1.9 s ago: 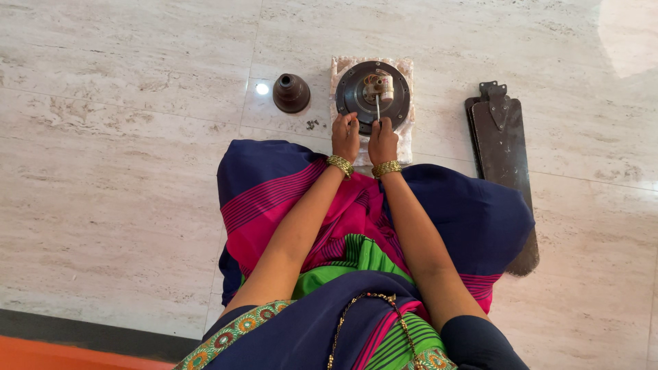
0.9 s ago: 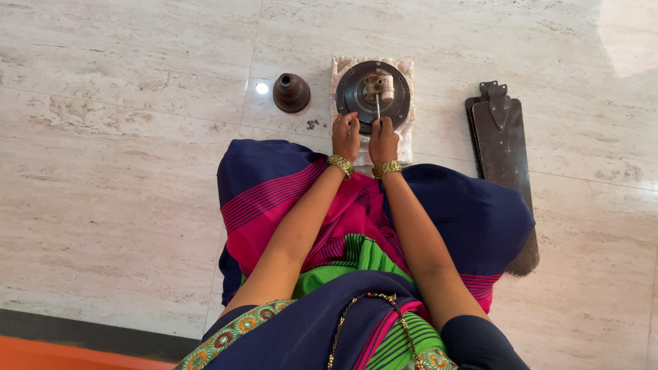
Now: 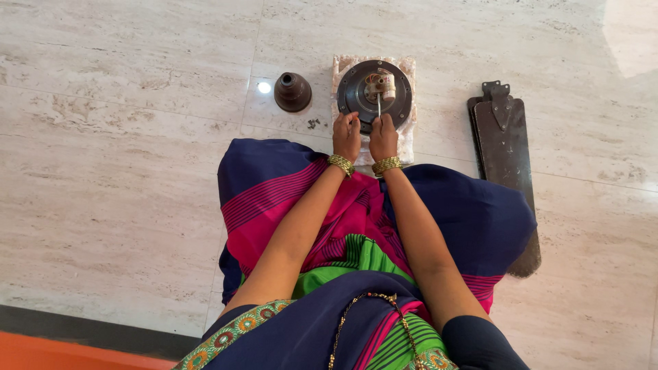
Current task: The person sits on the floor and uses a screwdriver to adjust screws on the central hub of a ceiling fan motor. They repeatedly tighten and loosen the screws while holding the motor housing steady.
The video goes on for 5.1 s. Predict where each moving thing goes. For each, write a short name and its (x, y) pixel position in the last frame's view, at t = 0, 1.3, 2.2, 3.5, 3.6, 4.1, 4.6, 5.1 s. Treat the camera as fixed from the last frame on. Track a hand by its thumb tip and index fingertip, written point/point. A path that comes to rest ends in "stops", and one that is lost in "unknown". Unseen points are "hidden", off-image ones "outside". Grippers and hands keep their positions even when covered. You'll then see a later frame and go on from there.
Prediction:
screwdriver with dark handle: (379, 112) (411, 131) (413, 108) (415, 121) (408, 128) (503, 99) (507, 114) (500, 117)
left hand: (356, 119)/(357, 115) (345, 112)/(354, 110) (350, 114)/(356, 112) (350, 113)/(353, 111) (350, 113)/(353, 111) (358, 124)/(352, 116) (364, 130)/(357, 120) (364, 131)/(358, 121)
right hand: (377, 116)/(376, 122) (409, 132)/(408, 124) (421, 117)/(415, 117) (417, 123)/(423, 119) (411, 132)/(415, 126) (499, 109)/(505, 107) (478, 133)/(520, 116) (470, 140)/(517, 106)

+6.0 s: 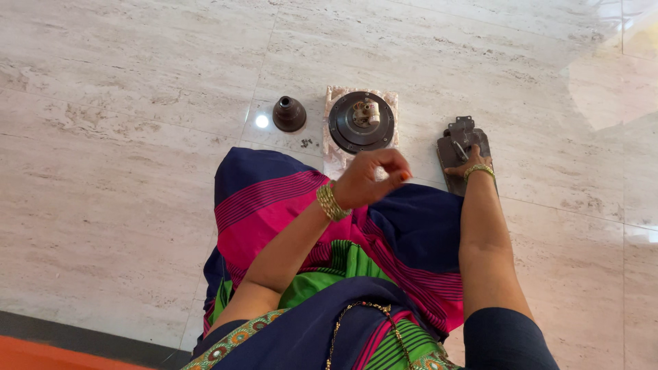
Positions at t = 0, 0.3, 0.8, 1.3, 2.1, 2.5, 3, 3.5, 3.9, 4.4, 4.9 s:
screwdriver with dark handle: (463, 153) (466, 149) (463, 143) (469, 146) (462, 151) (453, 144) (384, 132) (377, 134) (374, 131) stops
left hand: (406, 184)/(405, 180) outside outside (444, 301)/(421, 275) (341, 172)/(341, 146) (348, 176)/(350, 149) (348, 178)/(351, 152) stops
right hand: (443, 170)/(477, 142) (445, 166)/(479, 142) (450, 160)/(477, 139) (459, 159)/(476, 149) (444, 176)/(470, 138) (442, 155)/(458, 137) (389, 140)/(384, 127) (374, 143)/(373, 129) (373, 139)/(372, 129) (378, 131)/(372, 124) (378, 135)/(373, 126)

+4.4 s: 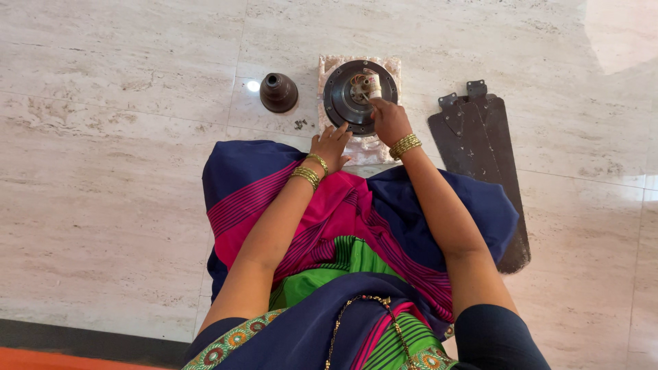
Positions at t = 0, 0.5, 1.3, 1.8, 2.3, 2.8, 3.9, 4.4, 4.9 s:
right hand: (378, 109)/(370, 101) (378, 115)/(372, 104) (375, 117)/(371, 106) (371, 123)/(368, 105) (374, 115)/(372, 102) (377, 115)/(372, 103) (373, 116)/(369, 107) (371, 120)/(371, 112) (363, 130)/(368, 108)

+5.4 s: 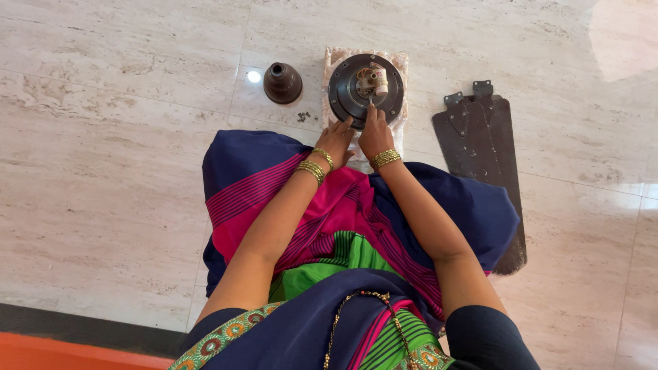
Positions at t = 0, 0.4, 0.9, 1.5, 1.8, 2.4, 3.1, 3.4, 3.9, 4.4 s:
right hand: (365, 130)/(373, 105) (364, 128)/(371, 103) (366, 127)/(372, 102) (369, 126)/(373, 103) (372, 121)/(372, 103) (372, 117)/(372, 103) stops

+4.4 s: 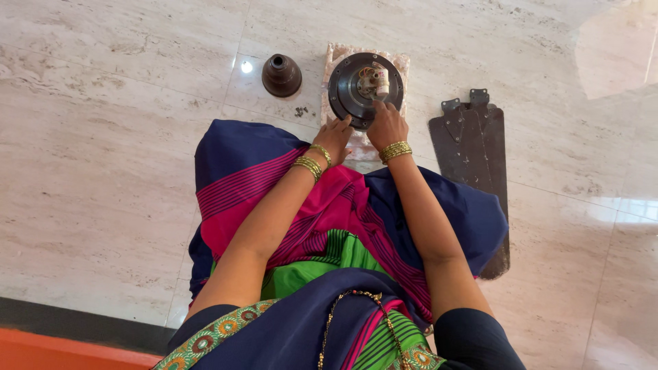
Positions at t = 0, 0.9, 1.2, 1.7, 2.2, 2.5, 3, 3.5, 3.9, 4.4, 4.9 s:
right hand: (378, 116)/(374, 102) (387, 108)/(380, 99) (390, 107)/(380, 99) (393, 109)/(384, 100) (389, 109)/(381, 101) stops

